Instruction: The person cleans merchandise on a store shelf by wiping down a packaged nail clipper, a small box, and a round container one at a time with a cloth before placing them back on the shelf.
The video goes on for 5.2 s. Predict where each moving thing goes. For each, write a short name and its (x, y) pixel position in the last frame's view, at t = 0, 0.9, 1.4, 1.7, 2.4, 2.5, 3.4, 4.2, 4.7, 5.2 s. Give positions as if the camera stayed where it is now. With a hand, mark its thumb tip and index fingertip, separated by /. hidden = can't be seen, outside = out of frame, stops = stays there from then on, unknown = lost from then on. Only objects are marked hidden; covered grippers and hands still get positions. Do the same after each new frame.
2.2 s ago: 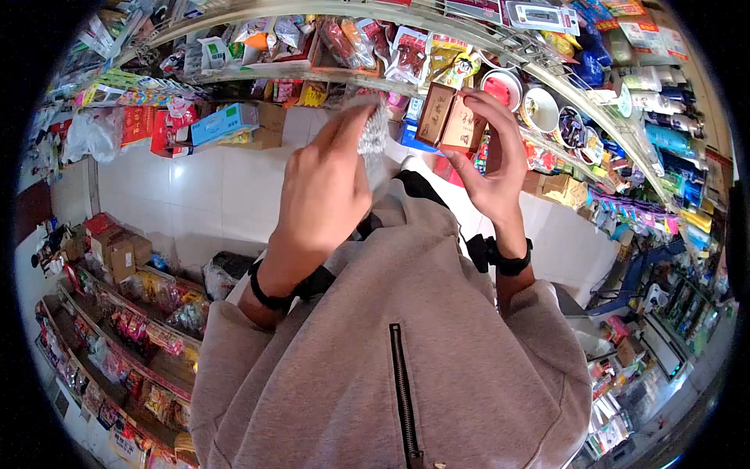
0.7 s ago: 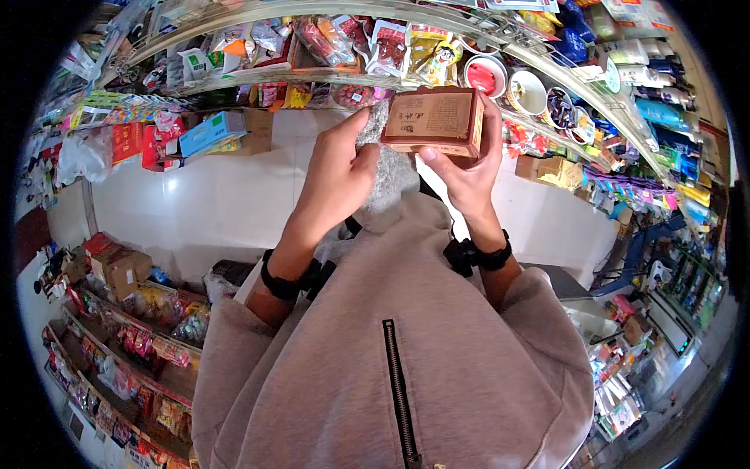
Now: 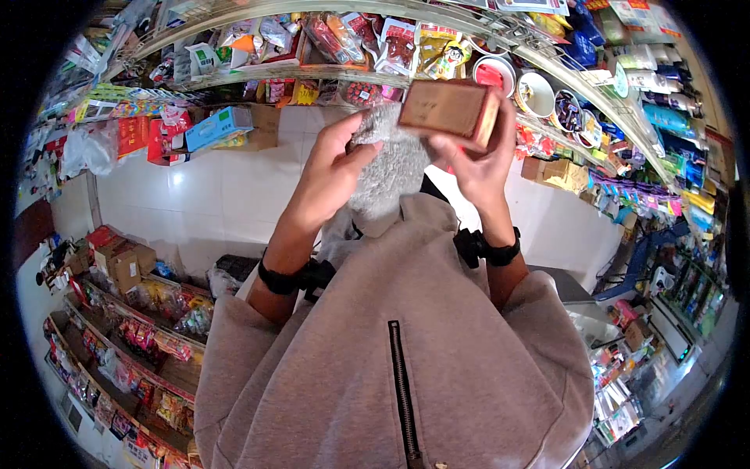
gray fluffy cloth: (388, 168) (413, 174) (423, 153) (429, 109) (397, 108) (394, 123) (387, 148) (378, 122) (373, 154) (397, 158)
small brown soap box: (448, 113) (530, 107) (497, 113) (482, 112) (475, 133) (479, 133) (460, 133) (550, 14) outside outside
left hand: (381, 143)/(388, 116) (394, 174)/(415, 141) (407, 158)/(421, 101) (409, 142)/(429, 81) (374, 136)/(392, 80) (363, 142)/(380, 84) (356, 161)/(379, 99) (346, 148)/(364, 96) (337, 166)/(339, 125) (363, 173)/(364, 125)
right hand: (429, 140)/(485, 87) (575, 126)/(535, 76) (523, 134)/(513, 93) (512, 127)/(495, 93) (507, 152)/(487, 110) (500, 160)/(494, 110) (442, 163)/(493, 101) (566, 24)/(598, 5) outside outside

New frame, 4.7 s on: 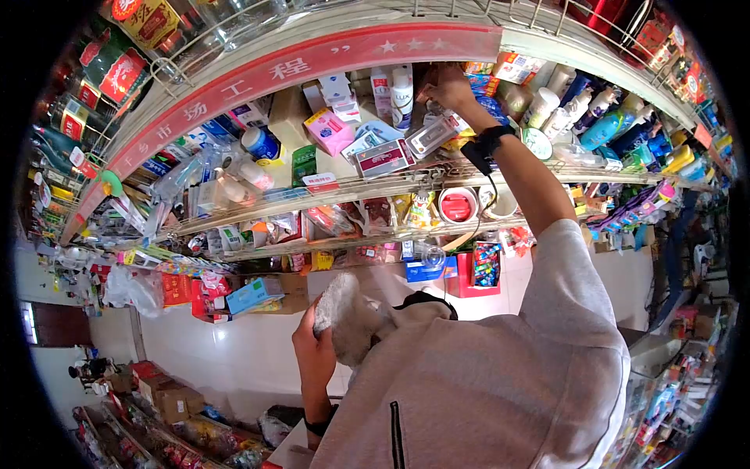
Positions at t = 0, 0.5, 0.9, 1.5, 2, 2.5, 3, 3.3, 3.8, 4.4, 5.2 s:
gray fluffy cloth: (347, 314) (360, 314) (359, 304) (313, 323) (319, 311) (318, 320) (318, 317) (321, 311) (327, 317) (344, 299) (312, 341)
small brown soap box: (442, 82) (442, 82) (442, 82) (442, 82) (442, 82) (442, 82) (443, 75) (442, 76) (457, 69) (399, 286) (325, 363)
left hand: (327, 326)/(322, 300) (341, 327)/(335, 299) (338, 310)/(339, 287) (271, 303)/(306, 289) (317, 314)/(326, 305) (329, 353)/(318, 337) (331, 351)/(325, 340) (332, 347)/(327, 336) (342, 348)/(339, 339) (355, 281)/(388, 272) (302, 311)/(322, 296)
right hand: (426, 89)/(430, 69) (424, 93)/(427, 79) (381, 291)/(371, 268) (303, 275)/(311, 260) (379, 191)/(390, 190) (435, 90)/(460, 88) (440, 84)/(465, 81) (439, 87)/(464, 79) (447, 80)/(478, 69) (393, 306)/(403, 261) (323, 373)/(316, 340)

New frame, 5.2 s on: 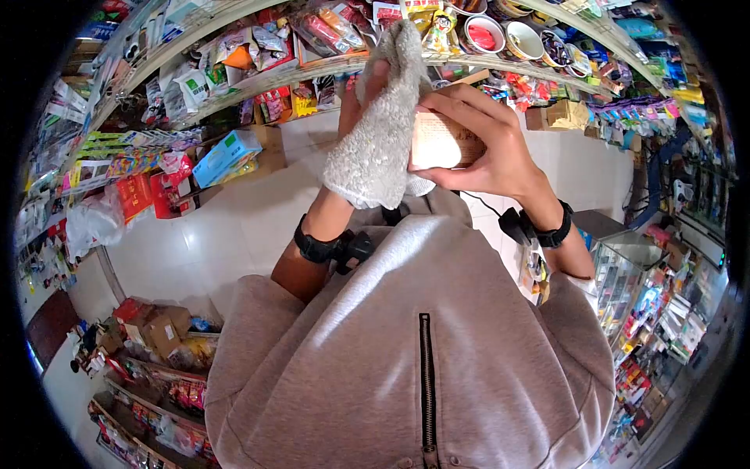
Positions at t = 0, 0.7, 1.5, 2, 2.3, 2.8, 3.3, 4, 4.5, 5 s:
gray fluffy cloth: (381, 129) (359, 136) (340, 114) (332, 139) (371, 140) (351, 136) (357, 160) (353, 154) (339, 128) (350, 152)
small brown soap box: (445, 140) (399, 161) (377, 199) (399, 156) (418, 189) (384, 157) (381, 140) (382, 143) (353, 145) (358, 135)
left hand: (380, 69)/(398, 59) (348, 95)/(373, 85) (299, 74)/(340, 75) (314, 102)/(347, 92) (339, 84)/(360, 80) (334, 93)/(362, 87) (354, 121)/(381, 109) (323, 115)/(380, 100) (302, 121)/(364, 109) (308, 127)/(363, 107)
right hand: (428, 167)/(428, 100) (393, 180)/(383, 123) (385, 218)/(366, 165) (398, 197)/(403, 129) (393, 210)/(389, 157) (410, 130)/(407, 117) (385, 147)/(397, 108) (391, 147)/(401, 109) (367, 178)/(374, 126) (365, 180)/(377, 128)

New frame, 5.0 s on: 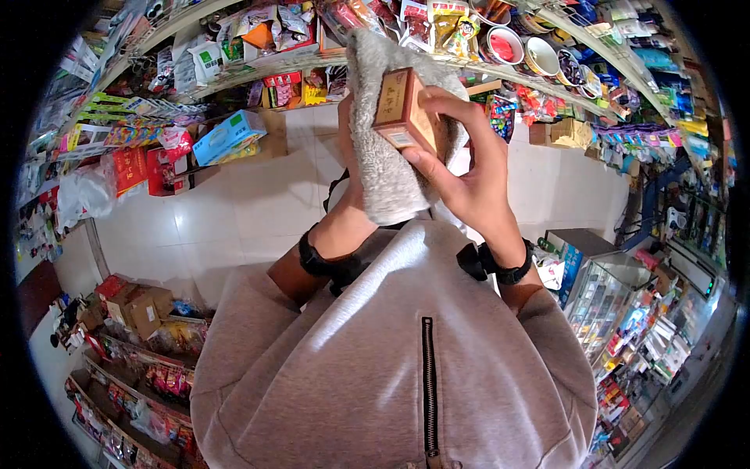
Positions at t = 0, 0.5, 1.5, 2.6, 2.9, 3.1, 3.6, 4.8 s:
gray fluffy cloth: (384, 135) (380, 102) (372, 105) (374, 113) (378, 132) (370, 122) (366, 120) (351, 131)
small brown soap box: (410, 114) (415, 165) (446, 147) (413, 144) (430, 115) (430, 132) (457, 141) outside
left hand: (343, 102)/(404, 91) (395, 163)/(409, 137) (360, 100)/(399, 91) (370, 87)/(400, 85) (362, 90)/(389, 86) (358, 103)/(379, 93) (349, 96)/(358, 81) (316, 116)/(327, 112)
right hand: (406, 162)/(427, 111) (403, 235)/(426, 124) (439, 181)/(468, 98) (435, 158)/(428, 130) (425, 144)/(449, 102) (431, 149)/(450, 117) (460, 153)/(471, 128) (600, 1)/outside

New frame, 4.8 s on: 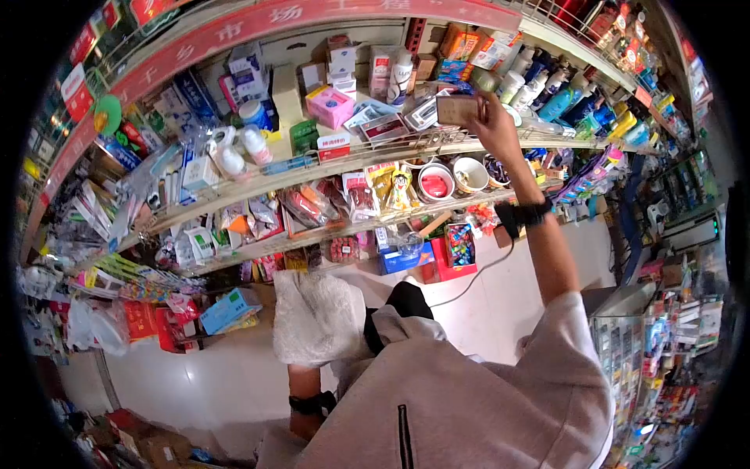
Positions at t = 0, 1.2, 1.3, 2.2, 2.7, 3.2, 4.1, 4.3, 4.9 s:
gray fluffy cloth: (319, 317) (358, 303) (358, 305) (359, 305) (413, 226) (397, 247) (387, 243) (378, 240) (380, 245)
small brown soap box: (458, 110) (420, 76) (420, 76) (420, 76) (420, 76) hidden hidden hidden hidden
small brown soap box: hidden hidden hidden (453, 58) (429, 189) (422, 238) (407, 237) (410, 255) (413, 254)
left hand: (291, 310)/(299, 304) (338, 298)/(344, 293) (336, 297)/(343, 291) (338, 290)/(350, 282) (378, 191)/(410, 175) (377, 219)/(403, 207) (375, 228)/(384, 216) (357, 228)/(372, 214) (380, 234)/(371, 220)
right hand: (471, 117)/(479, 95) (429, 68)/(428, 65) (428, 67)/(427, 62) (449, 62)/(460, 58) (439, 207)/(439, 175) (437, 254)/(412, 213) (416, 268)/(407, 220) (426, 285)/(405, 234) (413, 285)/(395, 244)

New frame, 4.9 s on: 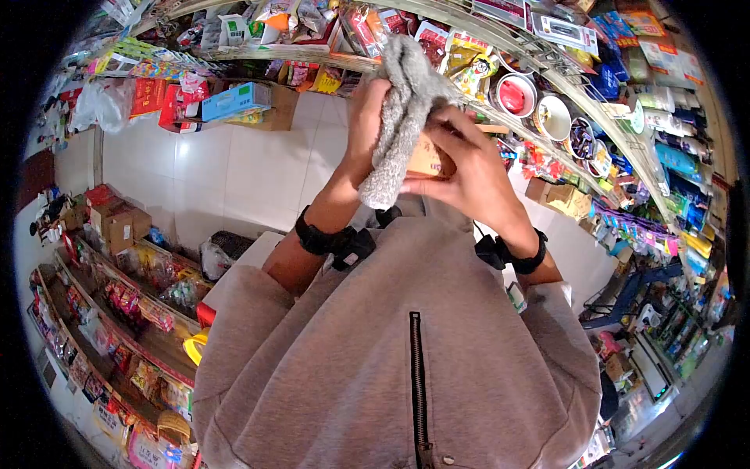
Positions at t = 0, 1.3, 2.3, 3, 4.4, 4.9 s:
gray fluffy cloth: (401, 117) (385, 115) (396, 126) (393, 140) (390, 134) (406, 138)
small brown soap box: (429, 156) (432, 178) (438, 171) (428, 143) (443, 163) (444, 169)
left hand: (410, 105)/(410, 82) (402, 112)/(395, 83) (404, 123)/(400, 94) (391, 107)/(423, 102) (387, 95)/(417, 97) (387, 103)/(410, 106)
right hand: (404, 191)/(417, 129) (427, 228)/(426, 136) (443, 179)/(434, 150) (419, 172)/(450, 119) (457, 204)/(463, 124) (435, 184)/(441, 150)

